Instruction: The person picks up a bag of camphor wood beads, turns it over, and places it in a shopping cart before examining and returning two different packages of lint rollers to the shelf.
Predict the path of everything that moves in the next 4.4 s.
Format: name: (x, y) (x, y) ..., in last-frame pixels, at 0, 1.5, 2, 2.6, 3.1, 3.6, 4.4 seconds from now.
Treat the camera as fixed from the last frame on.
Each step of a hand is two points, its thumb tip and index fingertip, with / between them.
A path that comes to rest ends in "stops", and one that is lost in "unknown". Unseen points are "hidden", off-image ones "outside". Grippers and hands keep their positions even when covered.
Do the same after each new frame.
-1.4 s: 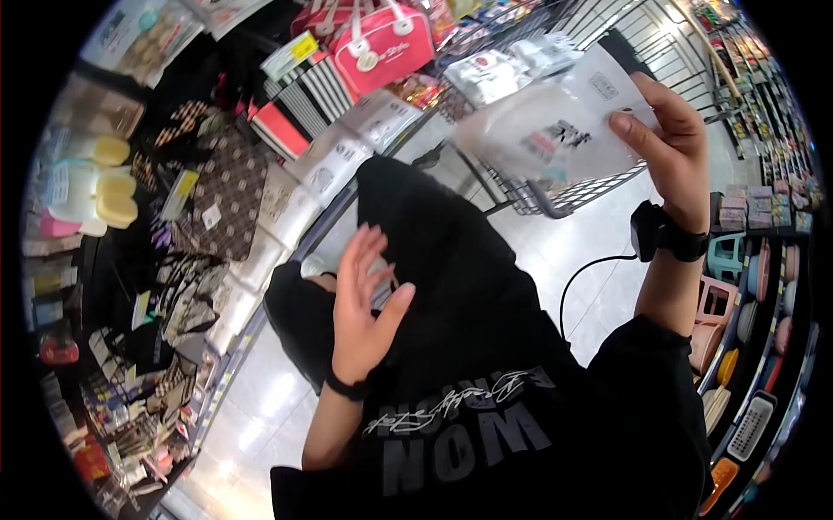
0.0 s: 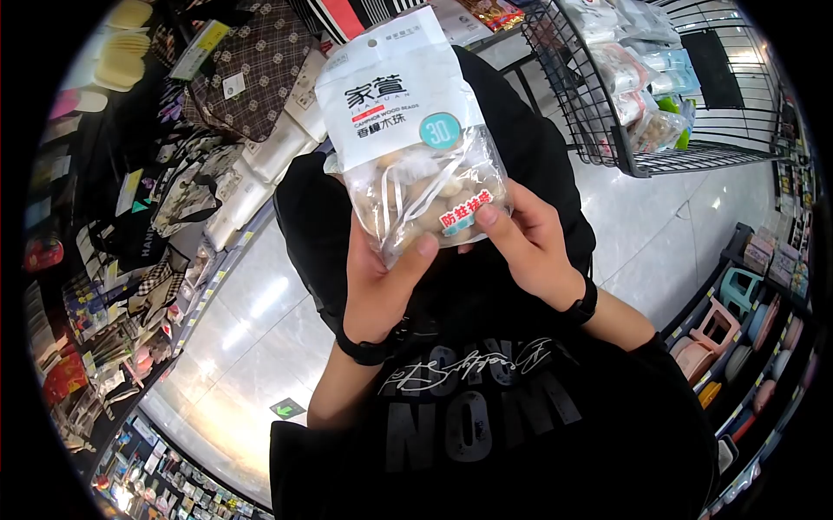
white and clear bag of camphor wood beads: (410, 136) (416, 133) (408, 130) (410, 126) (354, 104) outside hidden
left hand: (428, 236)/(394, 179) (427, 216)/(407, 183) (433, 209)/(410, 183) (421, 203)/(411, 175) (371, 165)/(374, 147) (253, 66)/(242, 37) unknown
right hand: (477, 215)/(456, 184) (467, 221)/(469, 198) (463, 212)/(467, 185) (463, 201)/(461, 182) (405, 180)/(415, 132) (287, 1)/outside unknown

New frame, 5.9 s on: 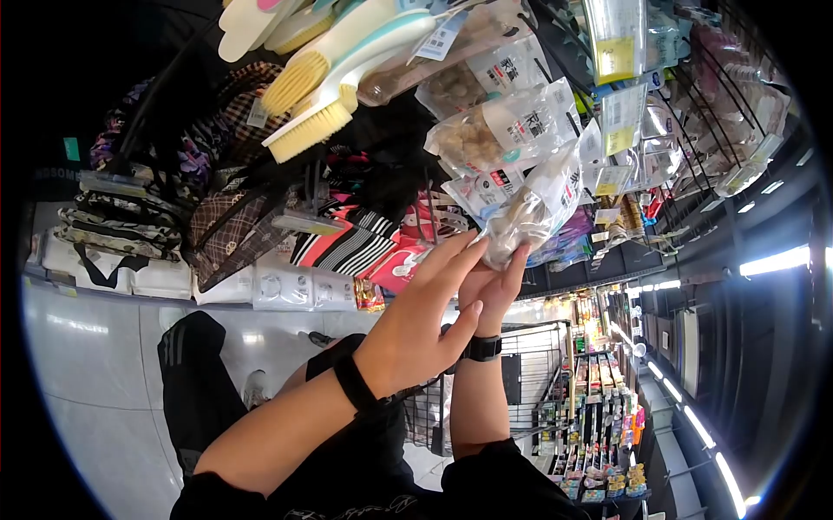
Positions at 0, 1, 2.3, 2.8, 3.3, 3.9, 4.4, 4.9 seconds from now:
white and clear bag of camphor wood beads: (540, 201) (541, 198) (502, 135) stops
white lint roller pack with pink stripe: (452, 390) (452, 390) (452, 390) (452, 390) (452, 390) (501, 449) (394, 428) (385, 426)
left hand: (475, 304)/(483, 241) (486, 326)/(485, 251) (434, 420)/(437, 376) (423, 418)/(414, 387) (430, 431)/(428, 406) (459, 473)/(466, 422) (426, 466)/(418, 440) (405, 466)/(393, 443)
right hand: (527, 247)/(514, 216) (531, 246)/(518, 218) (519, 364)/(521, 358) (457, 387)/(461, 383) (475, 390)/(479, 380) (528, 446)/(536, 443) (438, 472)/(439, 432) (433, 478)/(427, 444)

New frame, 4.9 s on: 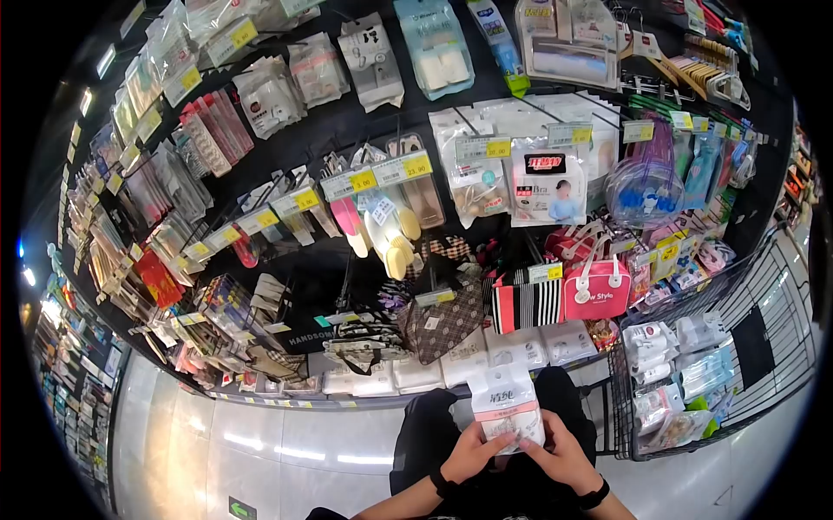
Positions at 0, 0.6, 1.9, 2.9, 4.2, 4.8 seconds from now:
white lint roller pack with pink stripe: (506, 407) (512, 409) (455, 344) (318, 178) (250, 73) (236, 77)
left hand: (509, 436)/(510, 420) (510, 440)/(510, 424) (455, 396)/(454, 377) (336, 241)/(318, 217) (244, 102)/(264, 97) (229, 100)/(255, 98)
right hand: (522, 445)/(530, 416) (525, 447)/(533, 420) (524, 438)/(529, 398) (375, 262)/(385, 191) (278, 87)/(291, 65) (262, 85)/(279, 61)

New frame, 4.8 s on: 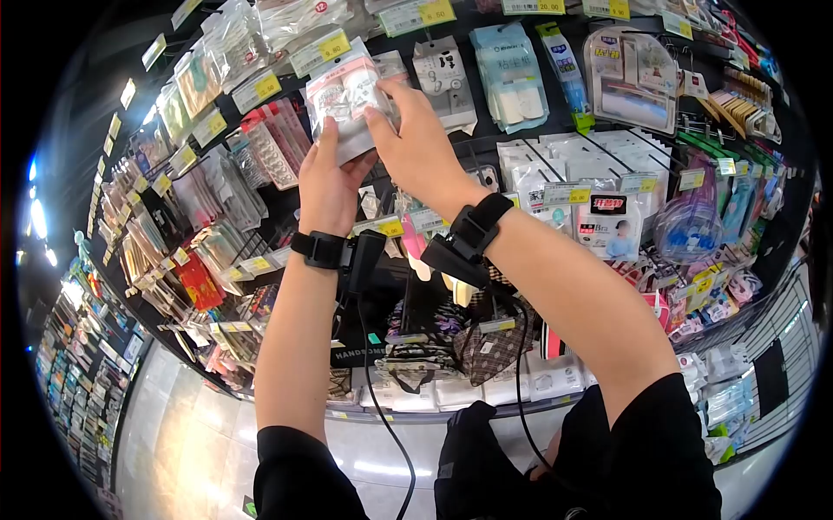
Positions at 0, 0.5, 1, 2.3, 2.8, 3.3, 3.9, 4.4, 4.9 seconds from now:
white lint roller pack with pink stripe: (349, 99) (362, 91) (381, 90) hidden hidden hidden (388, 91) stops
white lint roller pack with pink stripe: (690, 430) (690, 430) (690, 430) (690, 430) (688, 408) (604, 449) (564, 433) (559, 438) (563, 441)
left hand: (327, 120)/(352, 120) (354, 108)/(364, 112) (370, 101)/(369, 116) (562, 474)/(573, 448) (588, 476)/(598, 443) (601, 468)/(597, 447) (560, 453)/(558, 436) (551, 461)/(548, 444) (556, 469)/(553, 447)
right hand: (373, 112)/(386, 86) (362, 217)/(368, 137) (563, 457)/(576, 393) (699, 423)/(705, 427) (695, 417)/(693, 411) (642, 441)/(653, 413) (576, 463)/(587, 439) (570, 469)/(578, 448) (575, 472)/(583, 450)

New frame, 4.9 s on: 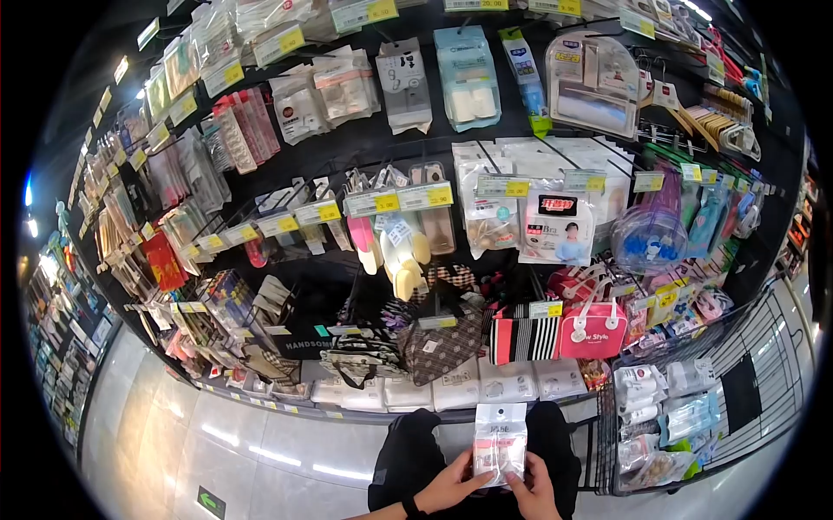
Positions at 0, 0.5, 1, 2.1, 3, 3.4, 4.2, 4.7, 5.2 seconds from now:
white lint roller pack with pink stripe: (500, 445) (435, 316) (330, 111) (330, 91) hidden hidden hidden hidden hidden
white and clear bag of camphor wood beads: (661, 469) (661, 469) (661, 469) (661, 469) (661, 469) (650, 468) (649, 465) (543, 464) (511, 417)
left hand: (490, 473)/(489, 450) (425, 365)/(408, 322) (304, 134)/(315, 127) (307, 112)/(298, 109) (459, 462)/(466, 443) (526, 493)/(542, 477) (517, 495)/(534, 478) (531, 485)/(534, 445) (493, 448)/(497, 430)
right hand: (510, 479)/(521, 456) (464, 375)/(476, 329) (341, 130)/(358, 102) (346, 122)/(369, 113) (681, 439)/(691, 426) (673, 467)/(670, 452) (670, 455)/(669, 451) (562, 472)/(554, 459) (496, 454)/(526, 420)

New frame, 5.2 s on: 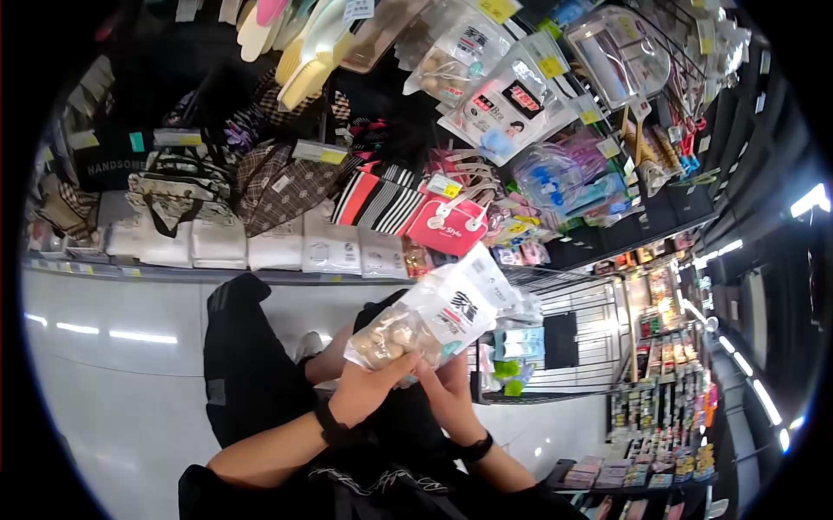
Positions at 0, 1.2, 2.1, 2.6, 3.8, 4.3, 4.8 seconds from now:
white and clear bag of camphor wood beads: (432, 316) (477, 102) (469, 78) (465, 72) stops
small white plastic packet: (491, 293) (491, 293) (491, 293) (491, 293) (491, 293) (486, 291) (534, 301)
left hand: (413, 357)/(407, 330) (437, 137)/(434, 114) (433, 117)/(420, 100) (406, 255)/(400, 223) (407, 357)/(404, 342) (391, 388)/(391, 375) (382, 383)/(384, 365)
right hand: (413, 365)/(442, 321) (490, 135)/(508, 120) (475, 93)/(497, 85) (544, 220)/(569, 206) (493, 286)/(493, 308) (485, 285)/(486, 309) (516, 305)/(525, 301)

